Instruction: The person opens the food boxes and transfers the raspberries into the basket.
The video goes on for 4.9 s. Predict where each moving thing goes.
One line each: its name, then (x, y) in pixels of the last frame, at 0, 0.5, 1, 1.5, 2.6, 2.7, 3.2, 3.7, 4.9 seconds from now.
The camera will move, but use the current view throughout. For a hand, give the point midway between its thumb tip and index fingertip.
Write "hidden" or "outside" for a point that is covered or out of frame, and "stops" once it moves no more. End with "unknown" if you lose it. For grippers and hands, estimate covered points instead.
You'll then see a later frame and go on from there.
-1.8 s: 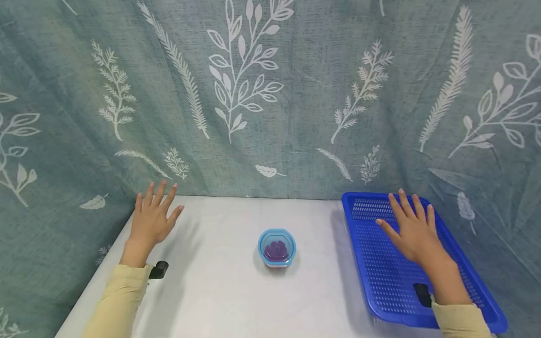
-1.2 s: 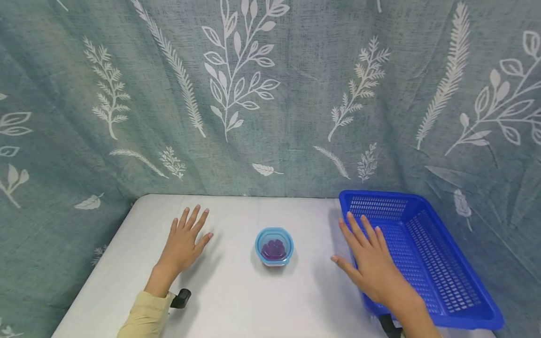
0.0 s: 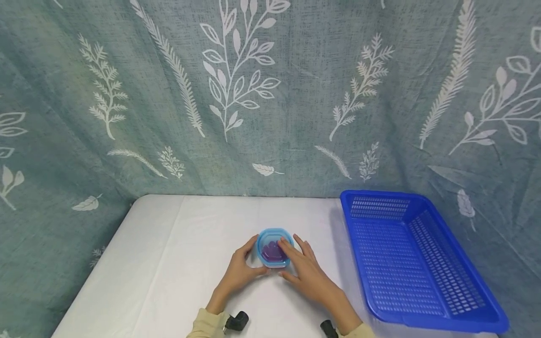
blue plastic lid: (275, 247) (275, 248) (275, 249) (275, 248) (273, 244) (273, 243) (274, 238) (279, 220) (280, 214)
right hand: (286, 253) (286, 253) (289, 255) (289, 254) (287, 248) (287, 248) (289, 239) (293, 219) (295, 207)

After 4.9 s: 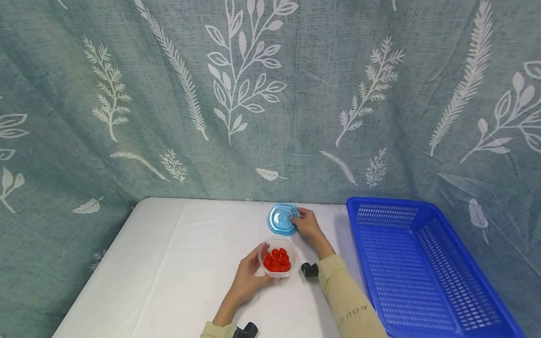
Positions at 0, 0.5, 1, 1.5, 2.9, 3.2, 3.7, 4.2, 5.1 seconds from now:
right hand: (299, 212) (299, 212) (300, 212) (299, 212) (286, 251) (288, 254) (291, 257) (288, 256) (285, 254)

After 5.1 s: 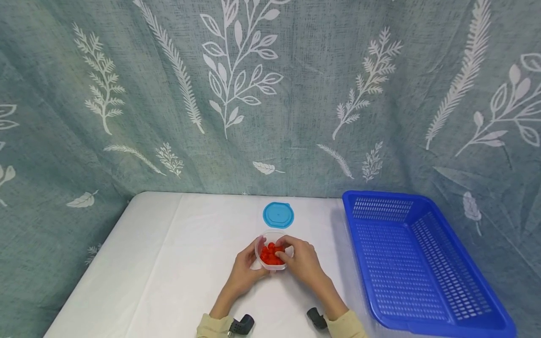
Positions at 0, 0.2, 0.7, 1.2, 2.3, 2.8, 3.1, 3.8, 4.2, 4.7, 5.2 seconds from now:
red raspberry: (280, 249) (280, 248) (280, 246) (279, 245) (340, 206) (363, 186) (367, 187) (363, 206) (362, 216) (361, 224) (361, 225)
right hand: (282, 247) (283, 246) (283, 243) (284, 242) (345, 206) (366, 186) (369, 186) (365, 205) (363, 215) (362, 223) (362, 223)

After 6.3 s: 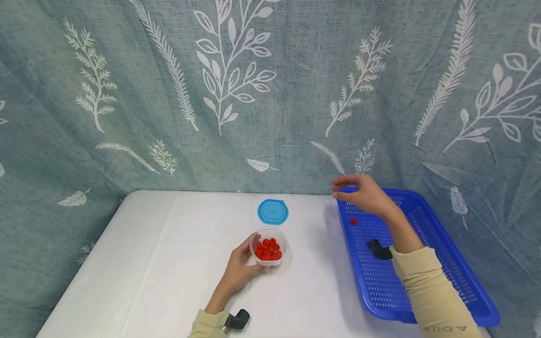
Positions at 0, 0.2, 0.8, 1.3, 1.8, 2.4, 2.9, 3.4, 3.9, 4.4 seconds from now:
red raspberry: hidden hidden hidden hidden hidden (272, 253) (271, 250) (275, 245) (291, 238) (329, 216)
right hand: (336, 189) (321, 189) (286, 220) (276, 246) (274, 250) (274, 252) (275, 249) (279, 243) (295, 234) (334, 215)

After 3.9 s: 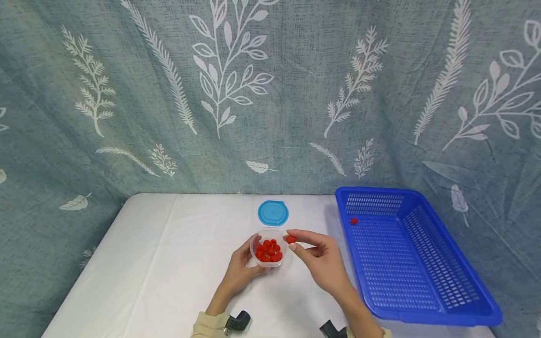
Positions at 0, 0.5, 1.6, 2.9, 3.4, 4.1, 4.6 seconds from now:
red raspberry: (290, 239) (328, 217) (373, 194) (370, 210) (366, 216) (362, 218) (360, 218)
right hand: (295, 236) (332, 216) (374, 193) (370, 211) (368, 216) (366, 218) (371, 216)

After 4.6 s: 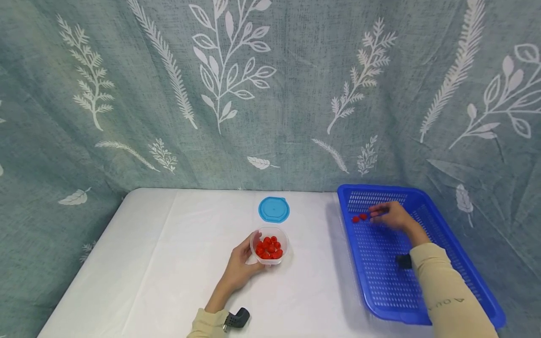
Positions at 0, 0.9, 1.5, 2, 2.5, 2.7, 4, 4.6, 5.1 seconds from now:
right hand: (373, 214) (348, 191) (316, 219) (281, 247) (274, 250) stops

